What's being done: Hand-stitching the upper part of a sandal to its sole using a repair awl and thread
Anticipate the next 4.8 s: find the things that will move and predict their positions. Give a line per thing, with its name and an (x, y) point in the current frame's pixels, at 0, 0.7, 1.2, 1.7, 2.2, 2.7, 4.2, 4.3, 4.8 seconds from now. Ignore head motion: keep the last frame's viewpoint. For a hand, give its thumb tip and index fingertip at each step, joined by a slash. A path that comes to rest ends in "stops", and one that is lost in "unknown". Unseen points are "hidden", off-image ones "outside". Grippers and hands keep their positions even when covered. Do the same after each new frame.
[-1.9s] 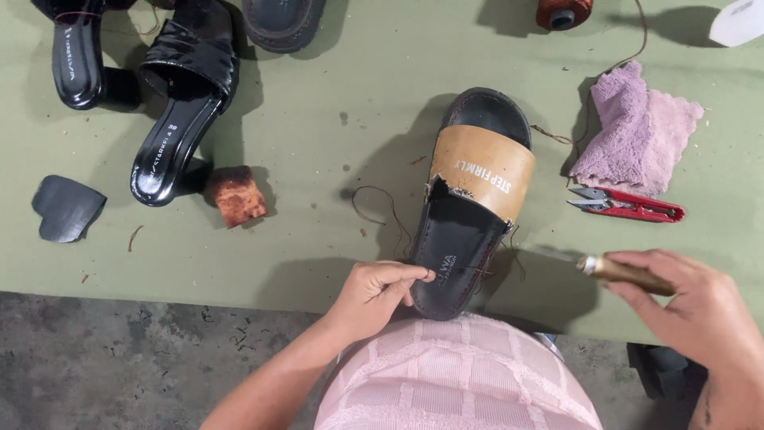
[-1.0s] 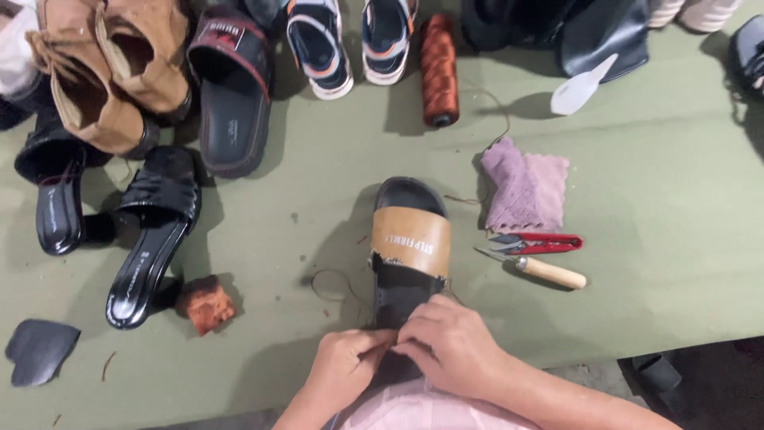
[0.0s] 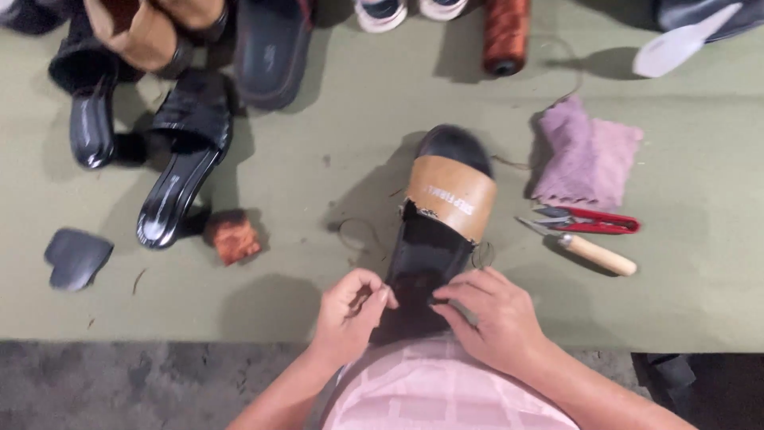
wooden-handled awl: (585, 248) (585, 248) (585, 248) (585, 248) (585, 248) (585, 248) (492, 323) (479, 318) (473, 316)
brown stitching thread: (412, 299) (416, 296) (403, 295) (371, 292) (392, 300) (393, 286) (304, 263) stops
left hand: (385, 291)/(381, 302) (296, 267)/(296, 264) (390, 287)/(390, 292) (326, 269)/(328, 275) (353, 277)/(360, 292) (371, 293)/(368, 306) (404, 333)/(392, 246) stops
right hand: (435, 303)/(436, 295) (581, 301)/(572, 310) (424, 330)/(423, 298) (439, 318)/(442, 318) (425, 321)/(431, 327) (425, 319)/(434, 325) (497, 344)/(493, 310) (484, 335)/(478, 305) (477, 328)/(470, 298)

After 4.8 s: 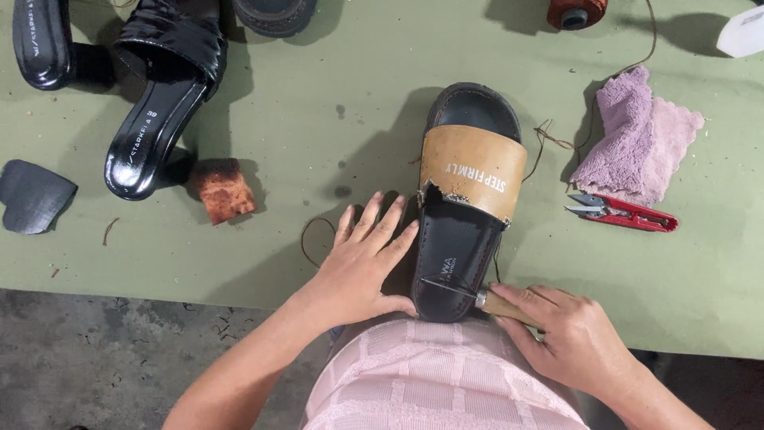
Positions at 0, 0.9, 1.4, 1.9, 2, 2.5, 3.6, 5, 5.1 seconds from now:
wooden-handled awl: (497, 303) (498, 303) (486, 303) (473, 295) (474, 300) (480, 309) (480, 307) (484, 305) (486, 312)
brown stitching thread: (310, 229) (310, 229) (310, 229) (310, 229) (310, 229) (310, 229) (408, 273) (333, 239) (333, 239)
left hand: (417, 315)/(416, 222) (418, 312)/(417, 225) (418, 308)/(417, 226) (418, 299)/(418, 226) (418, 303)/(418, 227) (406, 294)/(399, 263) (403, 271)/(406, 273) (552, 253)/(541, 175) (528, 247)/(534, 182)
right hand: (502, 318)/(497, 286) (505, 317)/(496, 284) (490, 321)/(468, 285) (466, 307)/(446, 280) (463, 305)/(443, 280) (478, 315)/(461, 283) (477, 313)/(459, 281) (481, 298)/(461, 285) (485, 306)/(463, 289)

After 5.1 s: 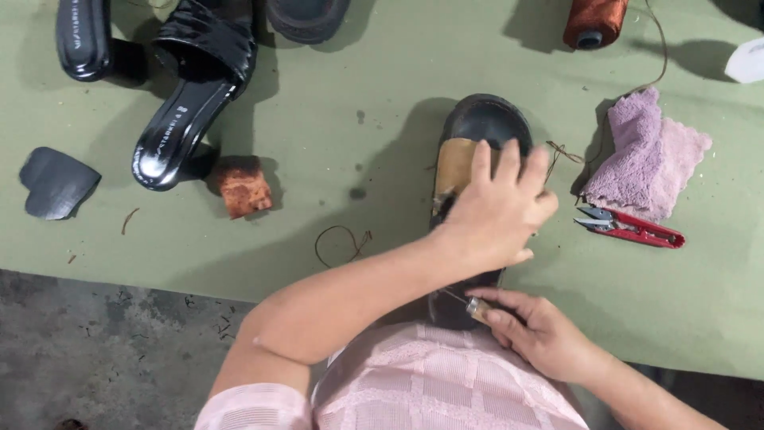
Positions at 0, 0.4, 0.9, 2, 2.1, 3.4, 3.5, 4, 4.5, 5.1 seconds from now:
wooden-handled awl: (489, 317) (499, 326) (504, 324) (594, 272) (577, 262) (567, 266) stops
brown stitching thread: (339, 241) (339, 241) (339, 241) (437, 284) (446, 286) (454, 278) (453, 277) (447, 278) stops
left hand: (533, 255)/(541, 192) (510, 234)/(526, 210) (507, 230)/(522, 210) (447, 296)/(434, 290) (432, 287)/(424, 302) (434, 284)/(447, 279) (429, 283)/(445, 278) (440, 284)/(451, 279) (441, 285)/(446, 276) (434, 282)/(436, 286)
right hand: (488, 311)/(466, 294) (505, 322)/(480, 307) (510, 335)/(486, 305) (585, 281)/(600, 249) (567, 272)/(579, 241) (476, 292)/(472, 297) (474, 300)/(471, 304) (460, 284)/(453, 283) (456, 289)/(451, 287) (462, 280)/(454, 285)

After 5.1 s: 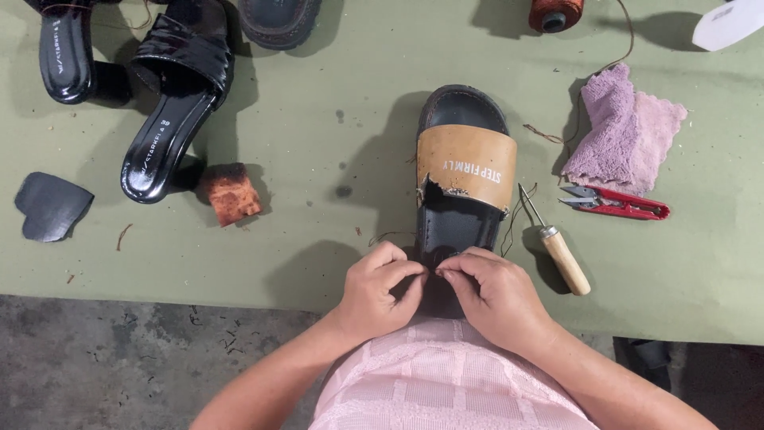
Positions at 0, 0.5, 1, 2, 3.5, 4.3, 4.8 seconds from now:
brown stitching thread: (432, 270) (434, 271) (435, 267) (414, 280) (381, 236) (576, 213) (445, 182)
left hand: (421, 271)/(423, 275) (424, 275)/(424, 279) (423, 277)/(427, 277) (409, 285)/(412, 283) (334, 184)/(312, 195) (440, 179)/(409, 203) (352, 211)/(361, 204)
right hand: (449, 267)/(442, 273) (451, 267)/(442, 273) (451, 268)/(445, 271) (525, 280)/(532, 262) (518, 234)/(516, 230) (516, 277)/(566, 225) (581, 208)/(608, 176)

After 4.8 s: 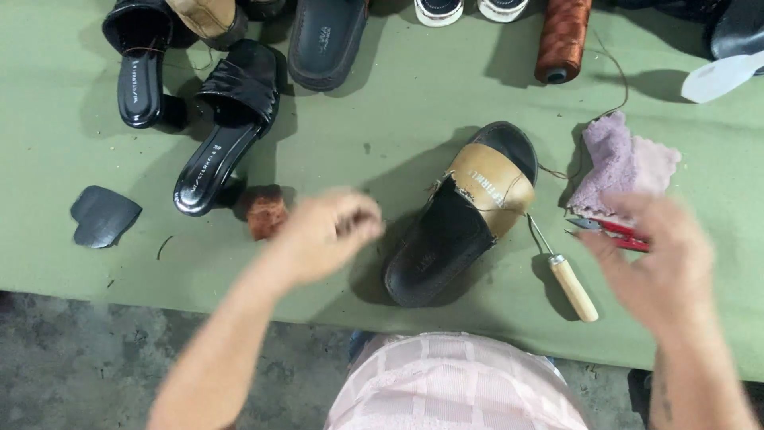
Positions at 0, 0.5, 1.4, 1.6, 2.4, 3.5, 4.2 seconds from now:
wooden-handled awl: (565, 275) (587, 261) (596, 281) (658, 264) (513, 318) (513, 317) (503, 318)
brown stitching thread: (460, 205) (323, 251) stops
left hand: (378, 226)/(385, 221) (447, 304)/(426, 280) (264, 226)/(248, 213) (408, 278)/(410, 270) (433, 297)/(431, 260) (434, 301)/(428, 256) (441, 306)/(435, 259)
right hand: (583, 233)/(606, 205) (577, 270)/(586, 249) (593, 294)/(603, 270) (672, 267)/(667, 252) (517, 328)/(508, 298) (516, 327)/(505, 297) (504, 331)/(482, 300)

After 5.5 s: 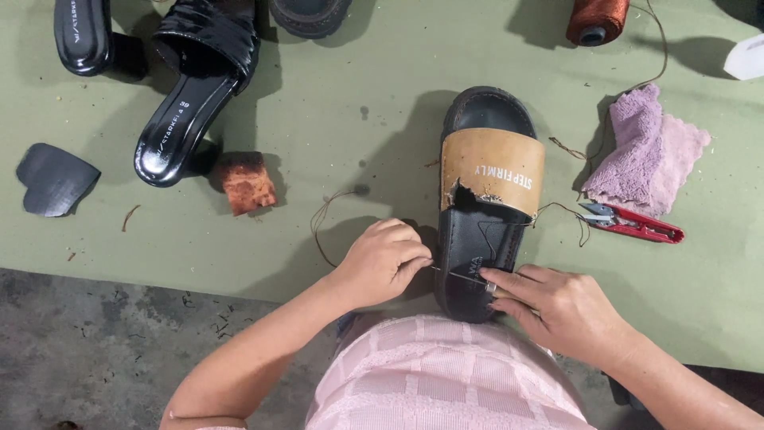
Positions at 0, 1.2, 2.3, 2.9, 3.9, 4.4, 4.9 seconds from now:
wooden-handled awl: (503, 293) (496, 292) (524, 315) (547, 331) (528, 316) (537, 321) (541, 322)
brown stitching thread: (427, 263) (575, 213) (575, 213) (575, 213) (458, 275) (458, 280) (461, 272)
left hand: (429, 259)/(426, 264) (508, 202)/(520, 160) (522, 228)/(534, 193) (530, 232)/(550, 203) (456, 283)/(455, 285) (461, 281)/(460, 288) (442, 269)/(465, 272)
right hand: (497, 304)/(484, 272) (491, 292)/(474, 275) (534, 329)/(519, 298) (547, 343)/(526, 314) (522, 329)/(512, 293) (534, 334)/(518, 302) (538, 332)/(523, 299)

